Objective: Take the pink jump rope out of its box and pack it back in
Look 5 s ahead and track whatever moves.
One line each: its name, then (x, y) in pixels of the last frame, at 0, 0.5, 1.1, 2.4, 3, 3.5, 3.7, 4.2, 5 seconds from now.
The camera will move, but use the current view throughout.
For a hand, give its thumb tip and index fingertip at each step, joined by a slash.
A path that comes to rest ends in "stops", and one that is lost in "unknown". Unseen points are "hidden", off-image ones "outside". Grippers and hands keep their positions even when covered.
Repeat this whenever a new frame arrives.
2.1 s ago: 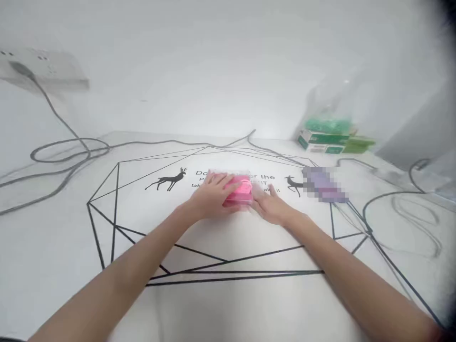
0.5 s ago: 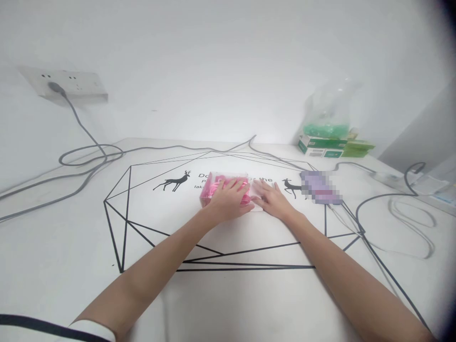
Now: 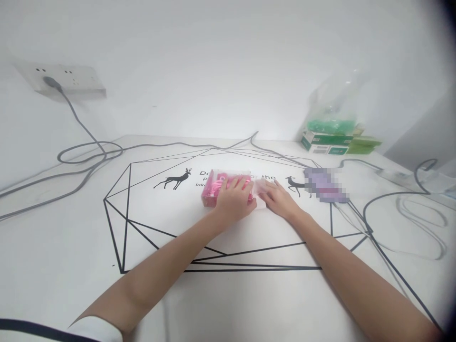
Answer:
left hand: (252, 197)/(253, 184) (254, 196)/(254, 182) (254, 194)/(257, 176) (251, 193)/(253, 180) (254, 194)/(259, 181) (254, 196)/(259, 193) (255, 197)/(258, 195) (254, 194)/(256, 188) (251, 195)/(253, 194)
right hand: (262, 192)/(253, 189) (255, 199)/(251, 178) (255, 194)/(248, 177) (257, 185)/(253, 179) (260, 192)/(250, 185) (264, 188)/(255, 183) (268, 185)/(260, 176) (256, 194)/(248, 185) (263, 180)/(258, 171)

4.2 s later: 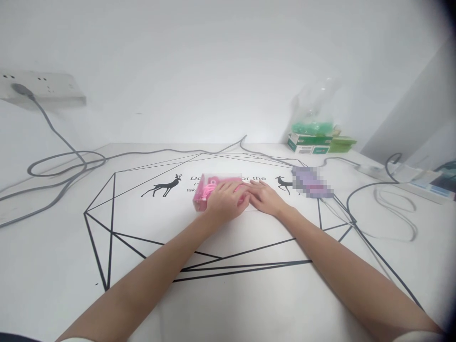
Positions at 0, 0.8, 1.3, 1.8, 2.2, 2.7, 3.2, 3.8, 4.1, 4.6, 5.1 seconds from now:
clear plastic box with pink jump rope: (220, 193) (219, 192) (221, 193) (220, 193) (220, 192) (212, 193) (219, 191) (229, 197) stops
left hand: (246, 195)/(247, 190) (243, 197)/(245, 196) (243, 197)/(243, 196) (244, 198)/(245, 185) (245, 203)/(246, 191) (213, 183)/(214, 175) (220, 180)/(218, 178) (228, 221)/(222, 192) (237, 219)/(223, 192) (229, 218)/(222, 198) (228, 218)/(224, 198)
right hand: (248, 196)/(239, 188) (253, 181)/(248, 173) (249, 182)/(246, 174) (244, 186)/(238, 176) (242, 194)/(236, 178) (228, 205)/(220, 186) (240, 197)/(227, 184) (253, 192)/(236, 187) (252, 196)/(235, 189) (244, 216)/(237, 197) (245, 212)/(239, 196)

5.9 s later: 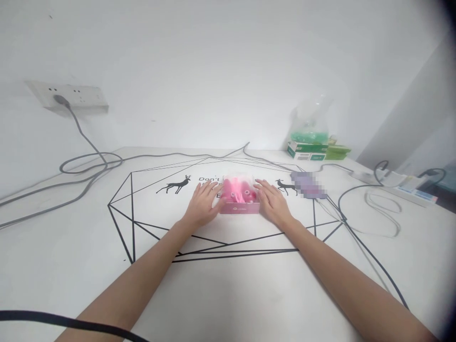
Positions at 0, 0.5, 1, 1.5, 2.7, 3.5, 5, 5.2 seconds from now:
left hand: (224, 199)/(224, 187) (217, 200)/(217, 192) (217, 201)/(218, 195) (217, 201)/(218, 195) (224, 206)/(227, 195) (221, 204)/(230, 198) (218, 210)/(231, 198) (221, 208)/(231, 197)
right hand: (261, 193)/(253, 186) (260, 200)/(258, 194) (260, 200)/(256, 193) (260, 200)/(256, 193) (257, 200)/(248, 195) (255, 208)/(244, 200) (253, 201)/(247, 196) (252, 203)/(245, 195)

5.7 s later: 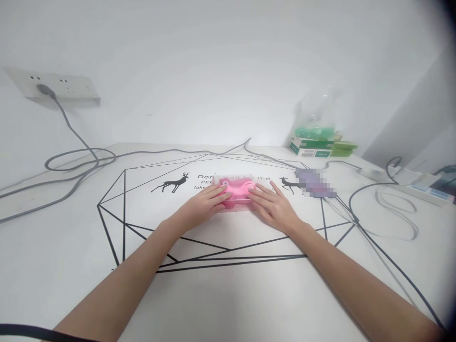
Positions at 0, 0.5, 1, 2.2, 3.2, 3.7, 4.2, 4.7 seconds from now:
left hand: (224, 206)/(233, 196) (228, 207)/(233, 195) (251, 206)/(254, 184) (253, 205)/(251, 182) (252, 206)/(252, 181) (262, 204)/(253, 179) (265, 212)/(258, 183) (256, 212)/(258, 190)
right hand: (257, 205)/(245, 198) (262, 196)/(254, 191) (263, 189)/(256, 186) (261, 194)/(257, 174) (268, 194)/(257, 187) (265, 199)/(256, 183) (261, 204)/(253, 181) (264, 197)/(252, 181)

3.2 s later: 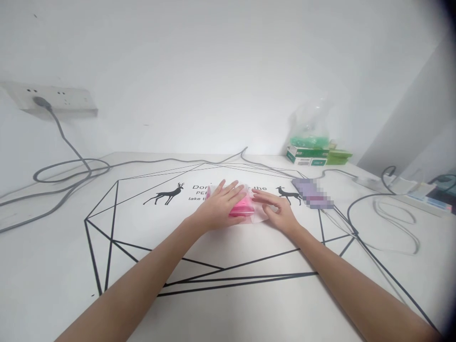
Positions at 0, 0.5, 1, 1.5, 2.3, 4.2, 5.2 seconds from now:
left hand: (248, 220)/(248, 193) (257, 218)/(248, 191) (261, 227)/(254, 196) (252, 227)/(254, 202) (254, 228)/(251, 200) (268, 243)/(274, 227) (278, 252)/(273, 229)
right hand: (264, 206)/(252, 199) (261, 213)/(251, 195) (257, 217)/(249, 194) (260, 210)/(247, 193) (255, 195)/(242, 181) unknown

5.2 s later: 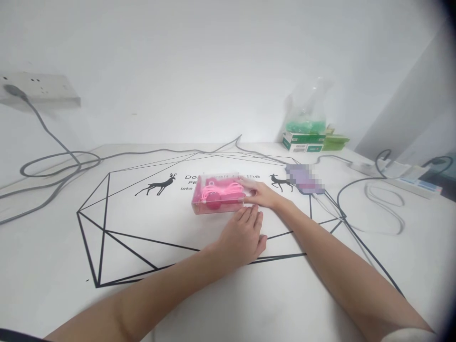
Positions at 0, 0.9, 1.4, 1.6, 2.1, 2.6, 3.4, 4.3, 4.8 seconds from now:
right hand: (240, 201)/(234, 180) (237, 204)/(228, 186) (236, 205)/(227, 186) (234, 205)/(226, 185) (236, 204)/(227, 189) (236, 204)/(229, 192) (235, 205)/(228, 191) (239, 206)/(233, 193) (240, 206)/(232, 190)

